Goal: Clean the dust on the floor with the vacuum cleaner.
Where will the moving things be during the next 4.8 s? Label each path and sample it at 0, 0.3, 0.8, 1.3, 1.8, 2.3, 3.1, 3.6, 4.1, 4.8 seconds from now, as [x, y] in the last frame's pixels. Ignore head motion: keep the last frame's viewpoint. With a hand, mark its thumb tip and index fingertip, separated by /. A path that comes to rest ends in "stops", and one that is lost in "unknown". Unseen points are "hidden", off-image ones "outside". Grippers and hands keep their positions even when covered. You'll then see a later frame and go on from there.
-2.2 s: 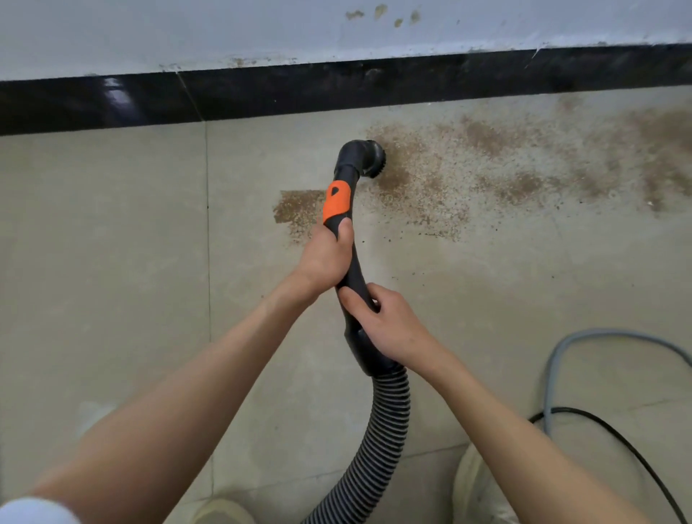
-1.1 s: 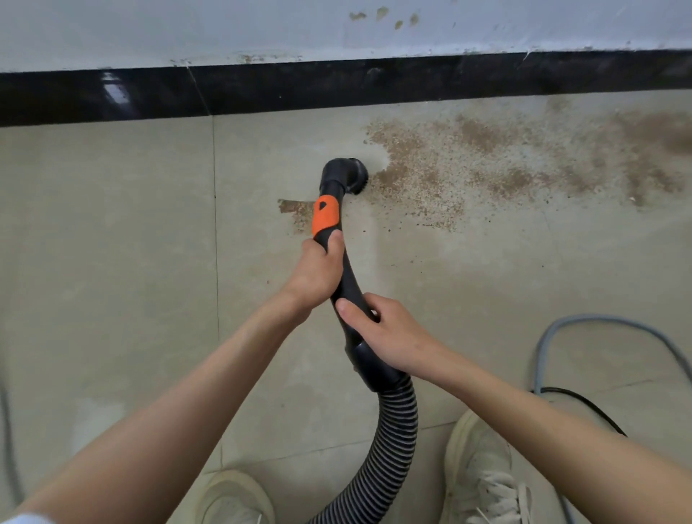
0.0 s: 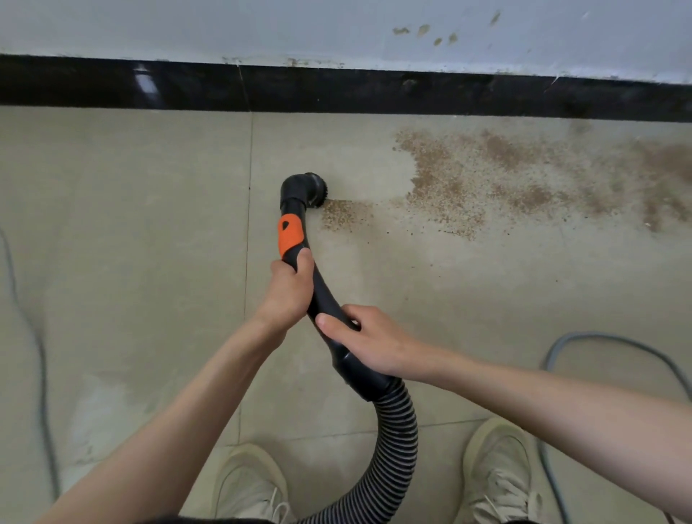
black vacuum hose wand with brush nozzle: [311, 283] [358, 293] [347, 283] [333, 304] [328, 304] [368, 326] [253, 179] hidden hidden hidden
left hand: [302, 248]/[299, 265] [353, 255]/[344, 275] [342, 243]/[333, 261] [323, 265]/[316, 281] [316, 260]/[306, 275] [360, 280]/[348, 298] [210, 187]/[224, 193] unknown
right hand: [314, 314]/[336, 338] [356, 324]/[372, 350] [342, 314]/[354, 342] [335, 336]/[355, 364] [329, 331]/[341, 363] [367, 357]/[372, 390] [237, 205]/[238, 232] unknown

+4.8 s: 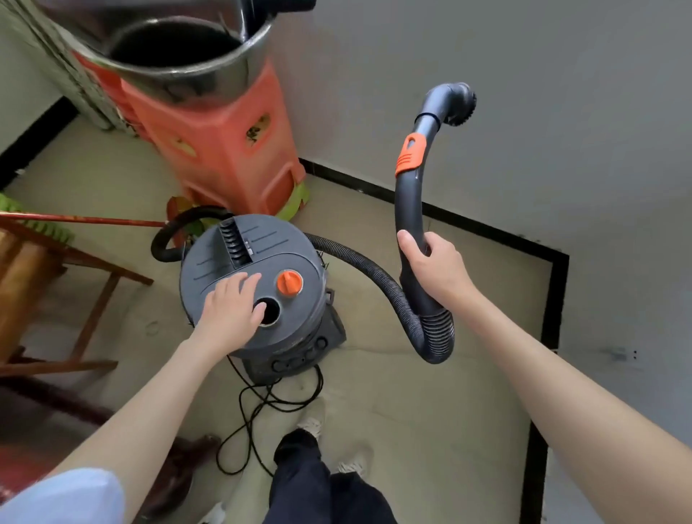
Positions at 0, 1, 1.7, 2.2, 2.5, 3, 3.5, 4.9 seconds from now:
black vacuum hose wand with brush nozzle: [409, 197] [355, 211] [377, 205] [407, 211] [401, 222] [406, 217] [446, 194] [455, 193]
gray canister vacuum cleaner: [257, 290] [263, 276] [317, 261] [362, 253] [363, 254] [365, 252] [407, 239] [407, 241]
left hand: [262, 301]/[254, 271] [270, 261]/[233, 246] [326, 245]/[288, 235] [362, 243]/[348, 238] [361, 246]/[364, 217] [364, 234]/[369, 220] [410, 222]/[412, 204] [429, 214]/[408, 212]
right hand: [403, 231]/[412, 258] [356, 233]/[368, 251] [380, 226]/[394, 242] [411, 232]/[426, 241] [404, 246]/[415, 252] [405, 242]/[418, 251] [451, 216]/[459, 221] [460, 212]/[466, 224]

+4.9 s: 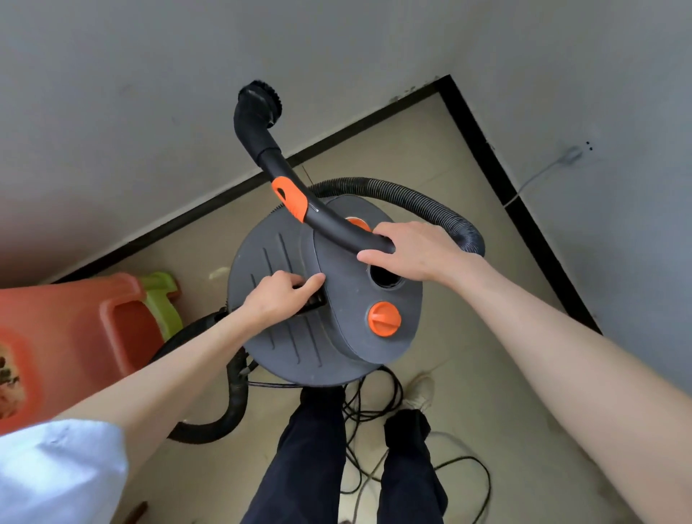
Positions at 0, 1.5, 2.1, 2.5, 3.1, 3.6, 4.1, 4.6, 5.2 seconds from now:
black vacuum hose wand with brush nozzle: [324, 220] outside outside outside hidden hidden hidden hidden outside
gray canister vacuum cleaner: [324, 292] [547, 375] [548, 365] stops
left hand: [321, 272]/[299, 304] [652, 393]/[635, 407] [638, 369]/[612, 380] outside/[691, 307] unknown
right hand: [357, 248]/[373, 241] outside outside outside unknown

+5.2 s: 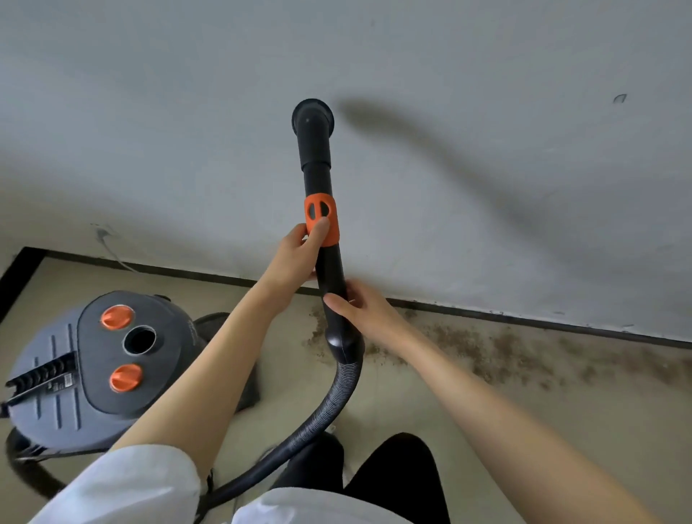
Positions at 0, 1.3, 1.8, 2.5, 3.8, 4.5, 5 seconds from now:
black vacuum hose wand with brush nozzle: [329, 259] [337, 358] [319, 398] [341, 408] [338, 416] [347, 391] [345, 361]
left hand: [325, 219]/[330, 236] [331, 341]/[331, 348] [308, 388]/[316, 393] [329, 398]/[335, 401] [318, 406]/[321, 409] [334, 379]/[338, 382] [333, 350]/[332, 351]
right hand: [320, 292]/[328, 294] [346, 377]/[351, 377] [330, 407]/[336, 400] [352, 418]/[357, 411] [354, 427]/[358, 421] [358, 402]/[364, 399] [351, 372]/[358, 369]

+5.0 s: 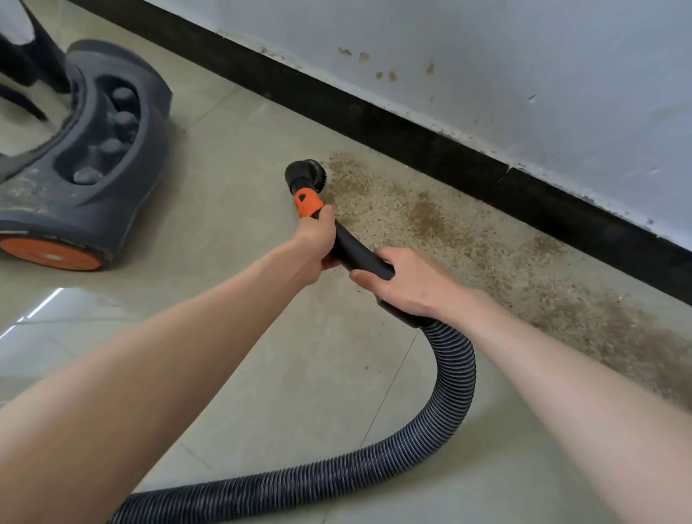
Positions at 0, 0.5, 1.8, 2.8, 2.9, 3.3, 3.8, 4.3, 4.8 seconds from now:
black vacuum hose wand with brush nozzle: [346, 246] [369, 210] [326, 211] [415, 257] [397, 250] [292, 238] [389, 270] [414, 280] [276, 255]
left hand: [327, 207]/[328, 222] [355, 172]/[351, 188] [324, 175]/[316, 186] [426, 219]/[415, 234] [404, 208]/[392, 222] [290, 197]/[286, 207] [395, 227]/[388, 243] [424, 234]/[415, 250] [275, 206]/[274, 219]
right hand: [347, 270]/[370, 276] [364, 228]/[383, 238] [326, 235]/[346, 249] [398, 278]/[410, 295] [383, 270]/[397, 288] [283, 261]/[308, 277] [374, 292]/[391, 319] [395, 297]/[406, 325] [260, 274]/[286, 295]

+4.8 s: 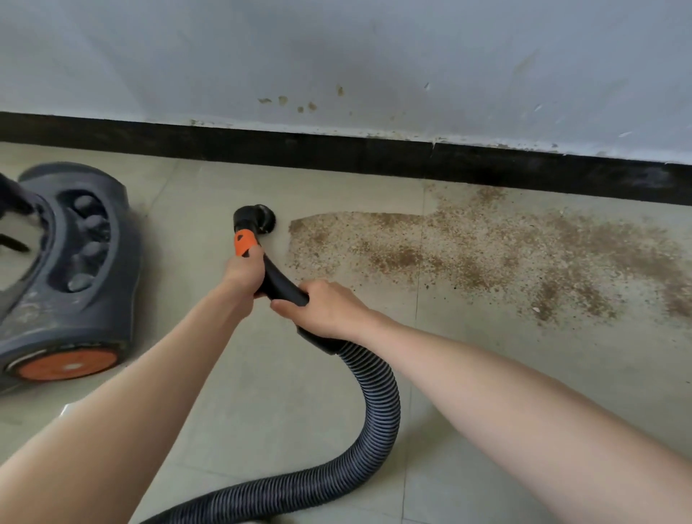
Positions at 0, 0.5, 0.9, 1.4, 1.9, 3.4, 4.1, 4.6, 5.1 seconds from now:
black vacuum hose wand with brush nozzle: [275, 283] [350, 275] [414, 280] [345, 269] [324, 311] [304, 339] [433, 336] [353, 317] [341, 368]
left hand: [257, 244]/[259, 257] [342, 235]/[342, 248] [408, 239]/[407, 256] [331, 228]/[330, 243] [307, 274]/[309, 284] [284, 301]/[288, 309] [425, 290]/[425, 307] [337, 279]/[338, 290] [320, 327]/[330, 344]
right hand: [269, 300]/[296, 311] [344, 294]/[366, 309] [407, 296]/[426, 314] [342, 287]/[366, 303] [324, 337]/[356, 345] [308, 367]/[340, 376] [430, 364]/[459, 387] [356, 346]/[387, 359] [354, 409]/[387, 410]

